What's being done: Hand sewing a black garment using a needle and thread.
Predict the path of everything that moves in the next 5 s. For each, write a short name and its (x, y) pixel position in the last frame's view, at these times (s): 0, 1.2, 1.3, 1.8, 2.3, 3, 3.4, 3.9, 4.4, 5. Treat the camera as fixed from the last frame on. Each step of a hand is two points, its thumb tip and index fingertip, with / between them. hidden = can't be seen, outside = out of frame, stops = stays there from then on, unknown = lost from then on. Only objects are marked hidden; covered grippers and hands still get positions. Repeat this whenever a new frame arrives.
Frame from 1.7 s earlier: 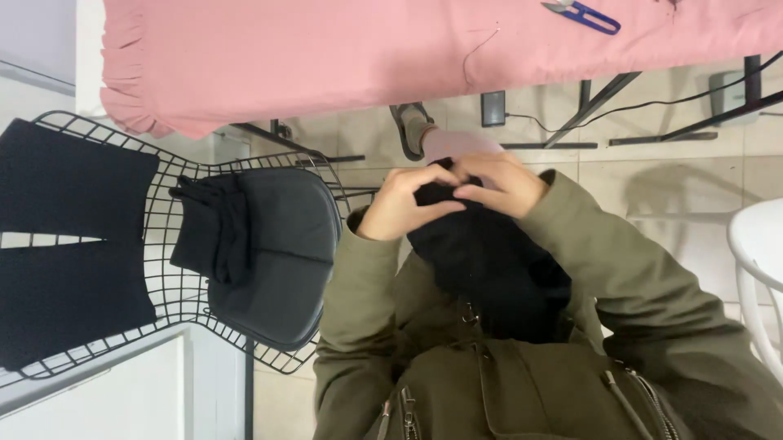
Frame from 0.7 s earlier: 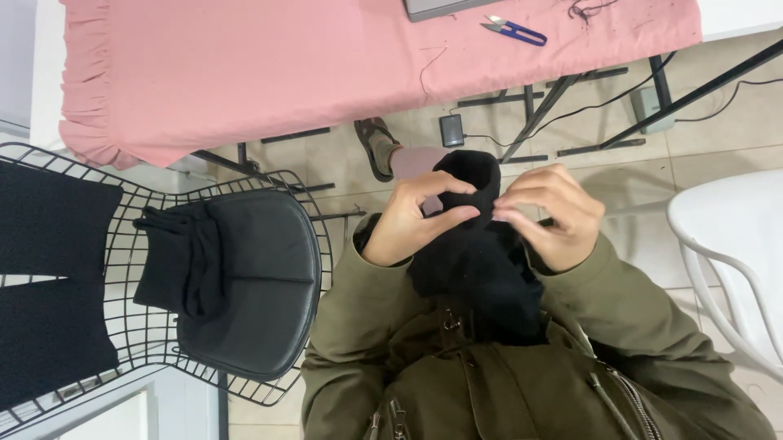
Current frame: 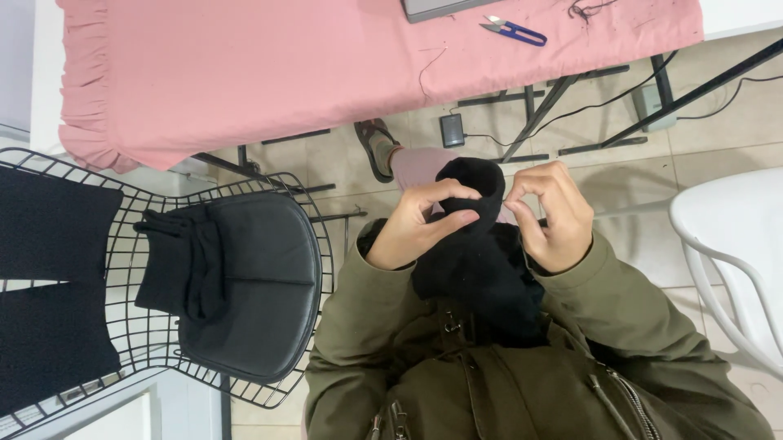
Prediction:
black knit garment: (478, 252) (487, 253) (489, 253) (491, 255) (482, 251) (490, 249) (496, 253) (499, 254) (501, 257) (505, 265)
blue thread snips: (515, 32) (515, 32) (515, 32) (515, 32) (513, 25) (538, 194) (527, 200) (534, 210) (533, 217) (531, 234)
left hand: (472, 218)/(478, 204) (485, 219)/(483, 204) (487, 220)/(483, 204) (490, 220)/(483, 205) (473, 209)/(470, 196) (491, 211)/(486, 198) (500, 218)/(496, 203) (498, 218)/(502, 211) (507, 224)/(511, 215) (507, 214)/(509, 199)
right hand: (507, 199)/(519, 190) (526, 186)/(534, 180) (522, 189)/(530, 182) (508, 205)/(513, 192) (509, 43)/(514, 24) (523, 212)/(531, 198) (518, 214)/(531, 205) (517, 233)/(538, 203) (519, 241)/(537, 213) (508, 235)/(501, 211)

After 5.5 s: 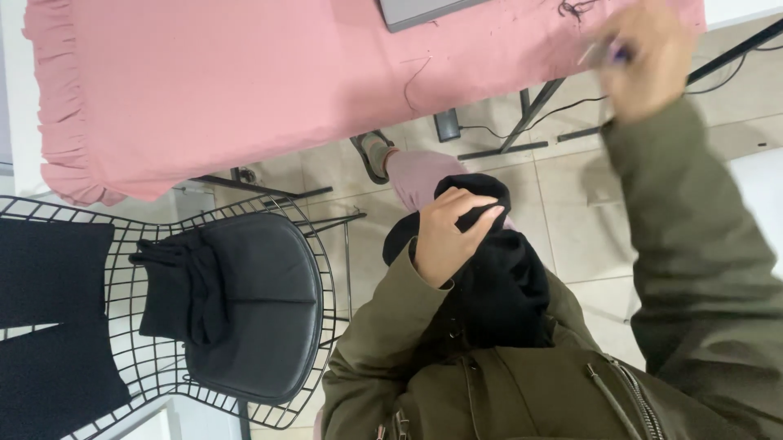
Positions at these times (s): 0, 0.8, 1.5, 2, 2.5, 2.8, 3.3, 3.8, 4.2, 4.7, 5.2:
black knit garment: (492, 271) (471, 263) (558, 200) (516, 176) (525, 162) (544, 174) (543, 185) (477, 167) (471, 169) (482, 280) (480, 269)
blue thread snips: (612, 54) (504, 48) hidden hidden hidden hidden hidden hidden hidden hidden hidden
left hand: (497, 211)/(492, 204) (462, 200)/(462, 188) (470, 277)/(473, 213) (359, 179)/(352, 164) (387, 241)/(391, 222) (502, 211)/(510, 154) (405, 200)/(396, 173) (307, 135)/(308, 125) (276, 121)/(267, 114) (356, 380)/(378, 370) (427, 226)/(424, 207)
right hand: (610, 70)/(596, 58) (479, 156)/(469, 142) (416, 117)/(430, 120) unknown

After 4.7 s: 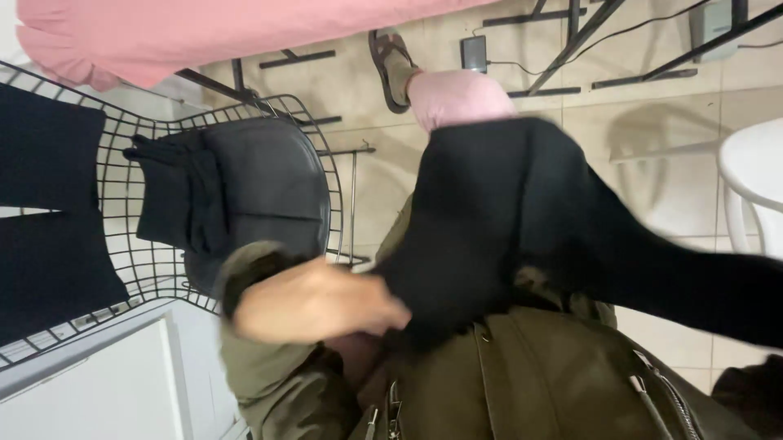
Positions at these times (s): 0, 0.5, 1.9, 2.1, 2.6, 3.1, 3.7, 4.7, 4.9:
black knit garment: (520, 226) (507, 220) (497, 157) (503, 156) (499, 162) (503, 159) (520, 155) (527, 153) (529, 155)
left hand: (373, 315)/(399, 307) (454, 167)/(455, 145) (481, 159)/(488, 125) (484, 159)/(488, 123) (481, 156)/(483, 146) (475, 162)/(473, 144) (468, 206)/(474, 213) (502, 215)/(485, 236) (503, 219)/(488, 239)
right hand: (613, 184)/(606, 144) (542, 159)/(534, 131) (503, 162)/(506, 124) (510, 158)/(510, 122) (527, 143)/(513, 127) (530, 151)/(523, 137) (569, 184)/(581, 181) (569, 194)/(593, 186) (577, 193)/(602, 188)

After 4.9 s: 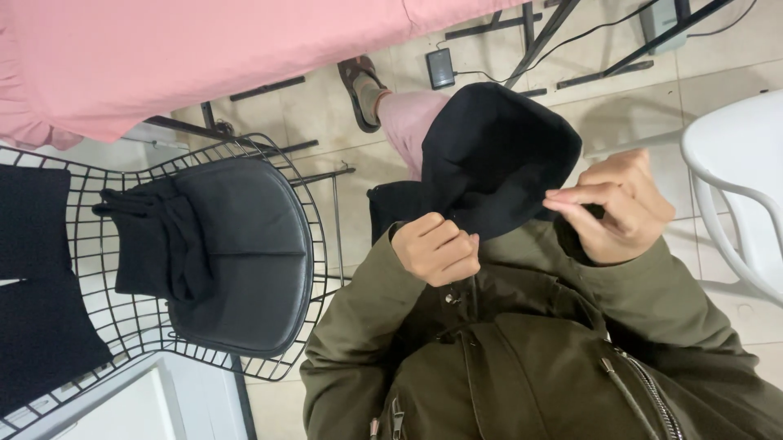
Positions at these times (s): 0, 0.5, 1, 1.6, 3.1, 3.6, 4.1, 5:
black knit garment: (492, 165) (491, 166) (491, 164) (486, 159) (499, 164) (512, 165) (447, 219) (278, 242)
left hand: (475, 230)/(462, 252) (475, 232)/(462, 256) (471, 230)/(461, 255) (479, 221)/(471, 247) (489, 233)/(476, 259) (503, 250)/(496, 257) (435, 218)/(421, 203) (335, 288)/(340, 269)
right hand: (544, 196)/(566, 190) (568, 129)/(596, 121) (584, 12)/(579, 24) (520, 242)/(524, 220) unknown

